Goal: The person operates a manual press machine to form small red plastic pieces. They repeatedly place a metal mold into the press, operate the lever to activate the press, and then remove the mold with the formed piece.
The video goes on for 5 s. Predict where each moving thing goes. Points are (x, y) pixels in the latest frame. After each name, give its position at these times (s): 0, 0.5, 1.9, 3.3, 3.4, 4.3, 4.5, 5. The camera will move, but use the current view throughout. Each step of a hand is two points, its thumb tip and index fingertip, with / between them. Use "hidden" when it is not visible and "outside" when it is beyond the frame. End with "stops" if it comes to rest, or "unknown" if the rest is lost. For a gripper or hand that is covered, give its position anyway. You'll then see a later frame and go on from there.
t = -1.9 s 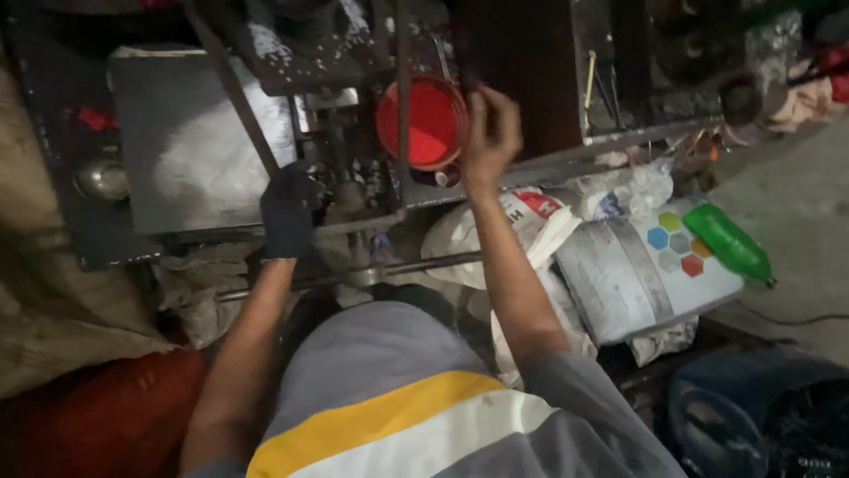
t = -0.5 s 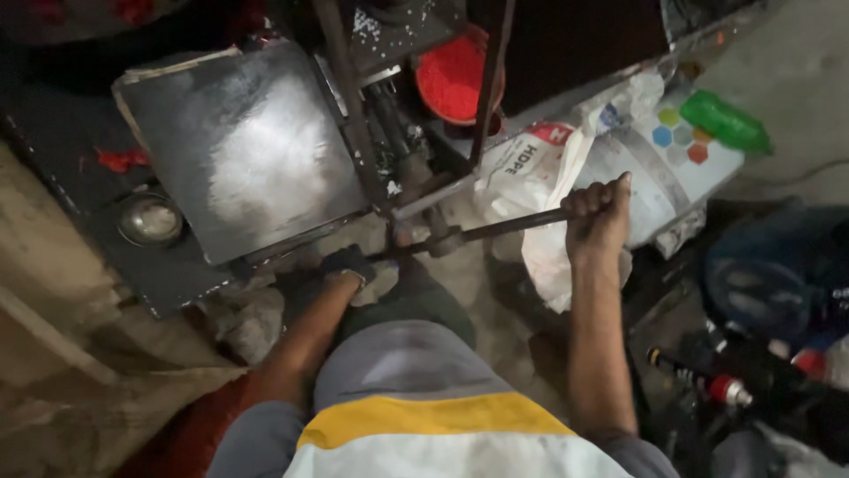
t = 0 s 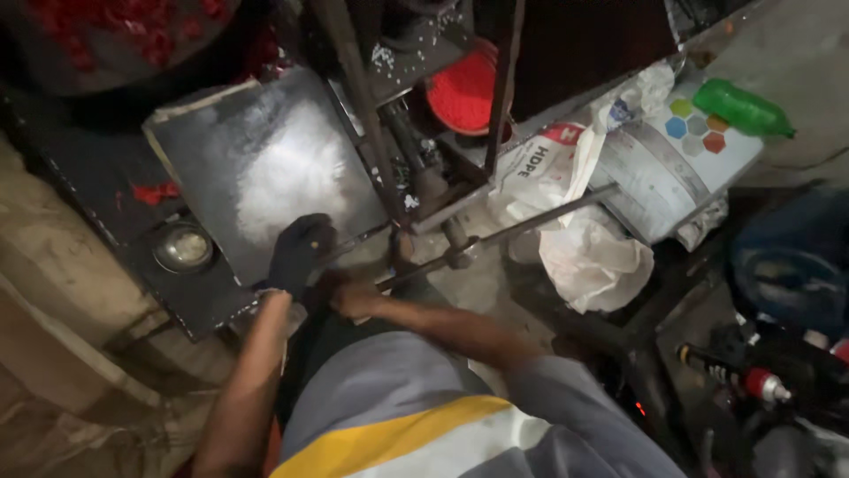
small steel scoop cup: (472, 139) hidden (483, 70) outside outside (498, 52) (498, 72) (490, 71)
steel vise handle bar: (484, 243) (506, 225) stops
left hand: (319, 231)/(326, 222) (322, 235)/(316, 221) (306, 225)/(316, 220) (322, 239)/(315, 225) (319, 233)/(316, 223) (303, 225)/(315, 216) (302, 228)/(316, 220) (353, 128)/(321, 111)
right hand: (321, 307)/(326, 302) (497, 154)/(481, 169) (485, 82)/(491, 56) (480, 24)/outside outside (493, 60)/(509, 39) (506, 58)/(518, 48) (414, 86)/(407, 86)

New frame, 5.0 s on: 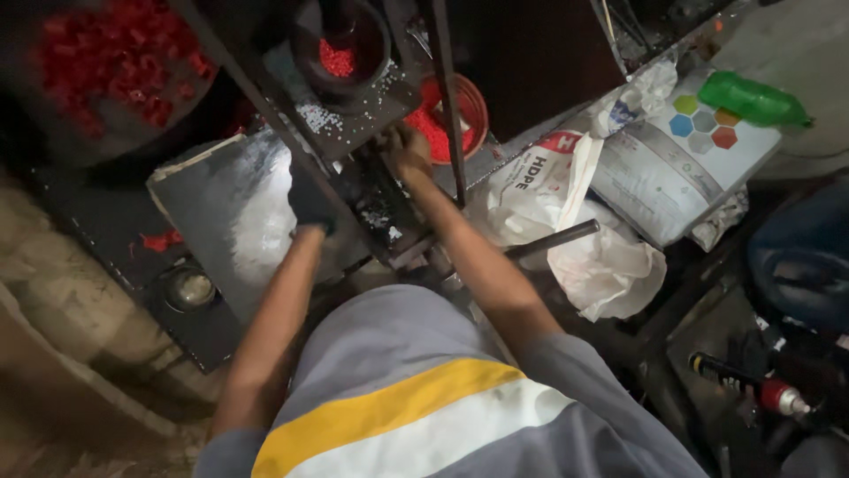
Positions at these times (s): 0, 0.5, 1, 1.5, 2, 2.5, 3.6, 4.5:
steel mold half with guide pins: hidden hidden (262, 189) (259, 221) (253, 219) (262, 229) (237, 219) (235, 227)
flat steel mold cover half: hidden hidden (291, 206) (288, 230) (284, 225) (288, 228) (315, 231) (306, 190)
left hand: (337, 170)/(307, 155) (339, 164)/(302, 134) (306, 218)/(234, 191) (245, 241)/(250, 241) (261, 218)/(241, 203) (270, 238)/(225, 208) (233, 183)/(219, 196) (230, 191)/(218, 202)
right hand: (392, 130)/(387, 130) (374, 141)/(378, 125) (383, 209)/(381, 204) (271, 254)/(270, 191) (274, 254)/(275, 189) (281, 249)/(284, 193) (311, 258)/(307, 200) (267, 244)/(272, 222)

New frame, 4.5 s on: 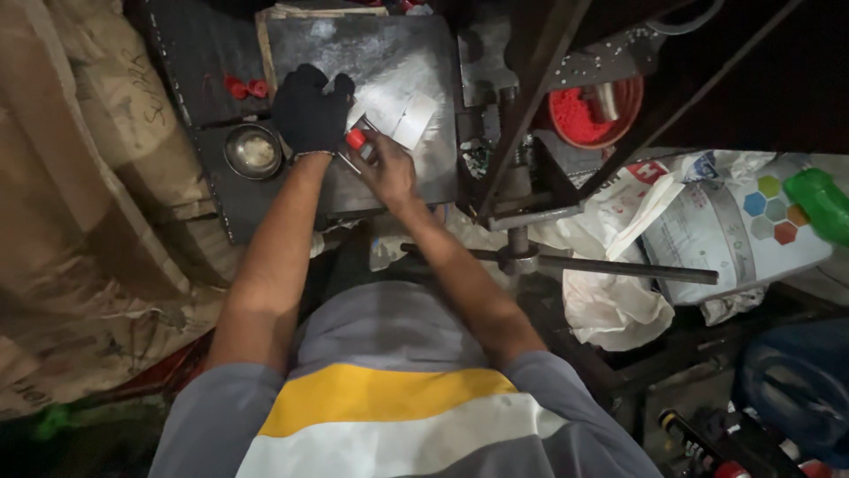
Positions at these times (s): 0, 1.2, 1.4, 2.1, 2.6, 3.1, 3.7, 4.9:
right hand: (350, 153)/(365, 132) (349, 149)/(364, 136) (349, 148)/(364, 136) (356, 140)/(360, 122) (343, 136)/(346, 127) (352, 143)/(354, 133) (352, 143)/(357, 136) (361, 144)/(357, 134)

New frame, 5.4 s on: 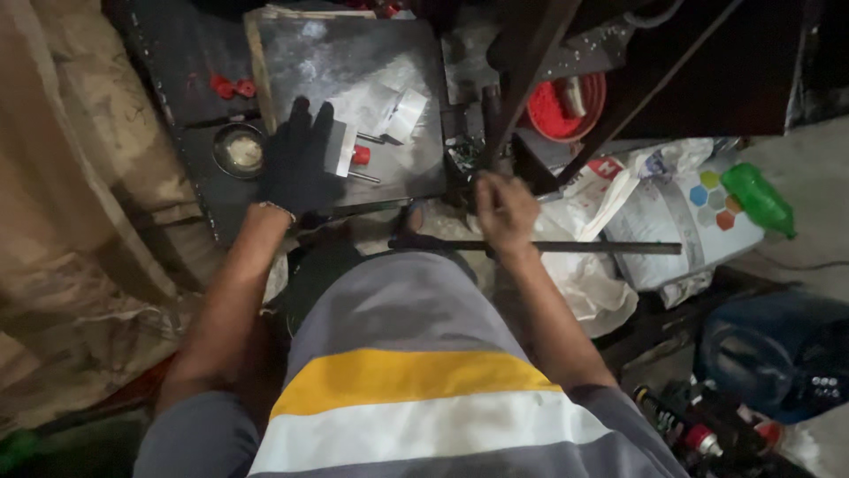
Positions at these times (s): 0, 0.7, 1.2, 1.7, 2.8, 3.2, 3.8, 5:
steel mold half with guide pins: (333, 149) (335, 208) (476, 239) (744, 251) (752, 269) (745, 269) (737, 276) (359, 165)
small red molded plastic piece: (361, 155) (344, 177) (489, 205) (774, 232) (770, 263) (765, 263) (759, 270) (388, 165)
left hand: (336, 183)/(326, 105) (346, 211)/(345, 179) (491, 258)/(493, 201) (769, 305)/(789, 214) (774, 321)/(810, 237) (757, 313)/(809, 240) (776, 322)/(803, 241) (368, 173)/(375, 140)
right hand: (481, 180)/(483, 174) (519, 158)/(521, 152) (488, 284)/(505, 207) (709, 294)/(734, 221) (706, 302)/(746, 243) (704, 303)/(744, 243) (695, 304)/(730, 249) (439, 185)/(434, 168)

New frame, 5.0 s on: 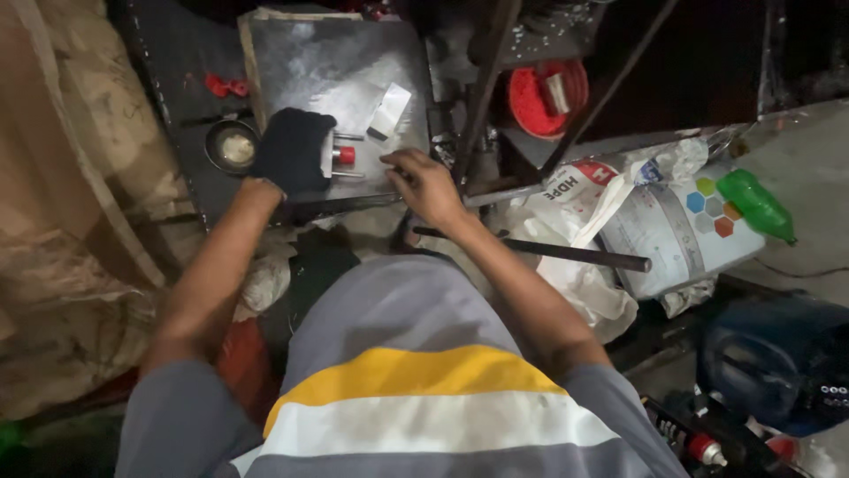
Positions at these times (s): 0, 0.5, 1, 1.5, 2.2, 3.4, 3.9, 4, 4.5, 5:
steel mold half with guide pins: (316, 154) (321, 153) (324, 145) (314, 129) (317, 138) (351, 118) (356, 118) (358, 121) (348, 113) (417, 46)
flat steel mold cover half: (389, 112) (389, 112) (389, 112) (389, 114) (390, 116) (374, 133) (374, 137) (375, 142) (364, 142) (428, 81)
small red molded plastic piece: (346, 155) (348, 159) (399, 173) (352, 87) hidden hidden hidden hidden hidden hidden
left hand: (325, 162)/(333, 130) (325, 166)/(341, 128) (327, 163)/(342, 118) (319, 130)/(283, 88) (314, 130)/(292, 102) (388, 149)/(326, 78) (383, 153)/(348, 84) (377, 153)/(354, 85) (370, 168)/(326, 97) (430, 104)/(389, 31)
right hand: (391, 174)/(387, 157) (353, 173)/(354, 148) (400, 185)/(398, 163) (356, 101)/(360, 80) (384, 152)/(393, 90) (458, 183)/(464, 170) (506, 154)/(512, 141) (505, 154)/(511, 141) (498, 153)/(503, 141) (502, 154)/(508, 136)

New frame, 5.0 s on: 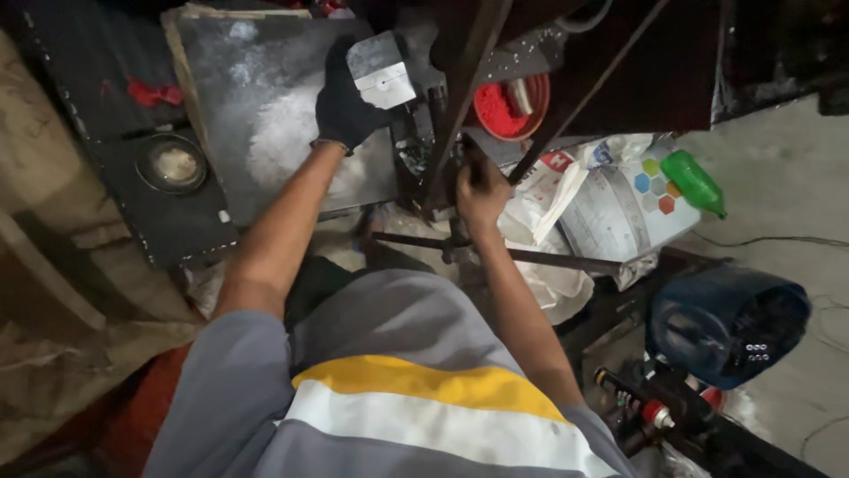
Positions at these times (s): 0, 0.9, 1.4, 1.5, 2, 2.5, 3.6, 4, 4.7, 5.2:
flat steel mold cover half: (386, 88) (406, 73) (416, 66) stops
steel vise handle bar: (497, 252) (497, 252) (501, 247) (494, 246) (483, 237) (524, 268) (532, 258) stops
left hand: (393, 114)/(344, 42) (438, 68)/(426, 39) (314, 142)/(318, 133) (310, 182)/(312, 174) (361, 257)/(356, 249) (382, 268)/(376, 260) (438, 174)/(429, 161) (443, 150)/(446, 154) stops
right hand: (469, 162)/(473, 143) (466, 158)/(470, 150) (485, 244)/(494, 236) (493, 259)/(506, 244) (441, 212)/(417, 220) (677, 266)/(652, 255) (604, 168)/(605, 168) outside outside outside

